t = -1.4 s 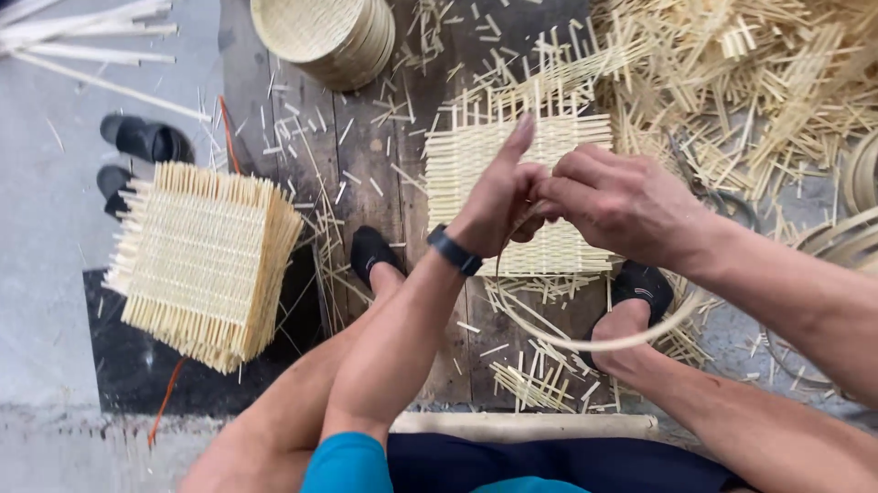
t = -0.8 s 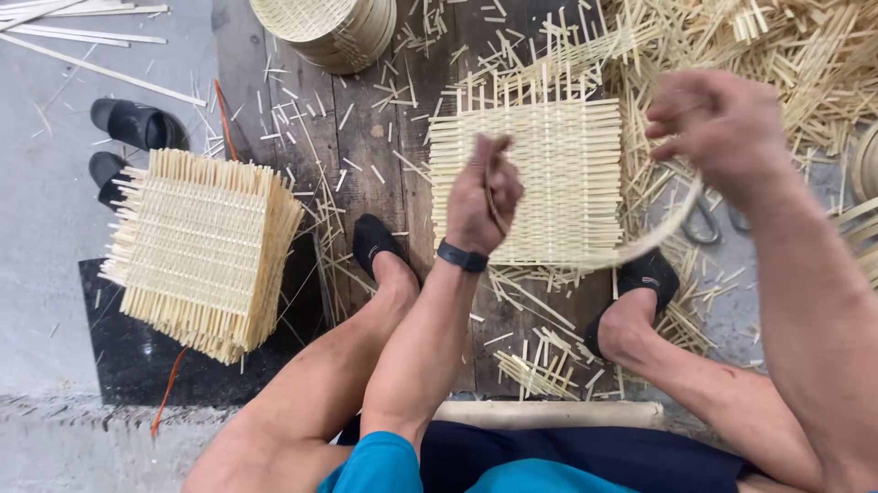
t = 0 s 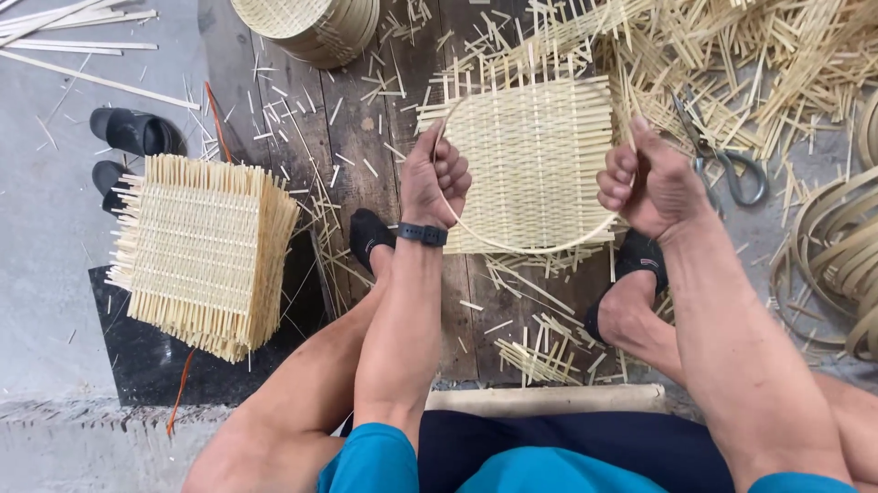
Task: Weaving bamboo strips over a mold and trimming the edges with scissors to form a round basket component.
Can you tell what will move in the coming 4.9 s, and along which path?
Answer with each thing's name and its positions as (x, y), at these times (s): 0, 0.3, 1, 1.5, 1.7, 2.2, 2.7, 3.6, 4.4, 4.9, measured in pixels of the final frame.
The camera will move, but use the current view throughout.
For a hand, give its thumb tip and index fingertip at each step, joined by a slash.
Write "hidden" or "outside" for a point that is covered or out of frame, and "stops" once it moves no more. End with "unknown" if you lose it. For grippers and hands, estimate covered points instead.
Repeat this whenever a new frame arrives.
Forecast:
thin bamboo hoop: (532, 164) (521, 157) (519, 172) (521, 179) (520, 176) (531, 171) (519, 157) (519, 131) hidden hidden
woven bamboo mat: (521, 164) (521, 164) (521, 164) (521, 164) (521, 164) (526, 151) (517, 146) (519, 130) (518, 141) (518, 154)
large metal scissors: (713, 153) (713, 153) (713, 153) (713, 153) (713, 153) (713, 153) (713, 153) (713, 153) (686, 182) (665, 152)
left hand: (432, 117)/(437, 151) (418, 137)/(444, 148) (453, 179)/(447, 173) (457, 187)/(448, 181) (454, 187)/(448, 183) (515, 113)/(510, 98) (502, 102)/(505, 100) (520, 126)/(498, 92) (560, 173)/(509, 106) (512, 203)/(523, 118)
right hand: (644, 116)/(641, 166) (596, 147)/(600, 136) (579, 154)/(589, 145) (582, 160)/(593, 152) (581, 158)/(592, 148) (485, 244)/(484, 188) (519, 106)/(519, 80) (750, 128)/(772, 128) (679, 223)/(687, 222) (637, 184)/(645, 194)

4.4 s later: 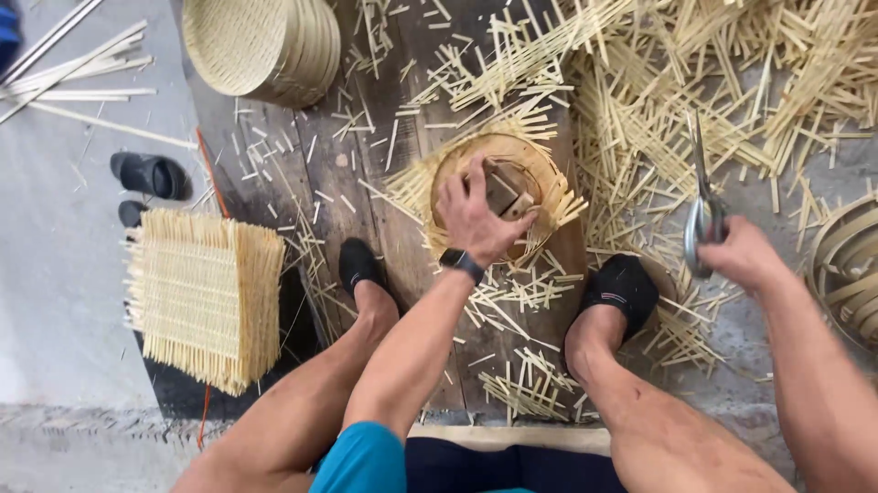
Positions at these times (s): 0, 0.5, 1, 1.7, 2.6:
woven bamboo mat: (488, 189) (495, 197) (484, 189) (500, 211) (508, 206)
large metal scissors: (704, 203) (652, 195) (558, 203) (572, 181) (616, 206)
left hand: (539, 216)/(477, 152) (496, 243)/(495, 161) (512, 235)/(510, 167) (503, 236)/(529, 218) (548, 197)/(508, 176)
right hand: (697, 248)/(710, 244) (625, 227)/(638, 234) (545, 233)/(566, 251) (558, 214)/(588, 216) (636, 226)/(655, 222)

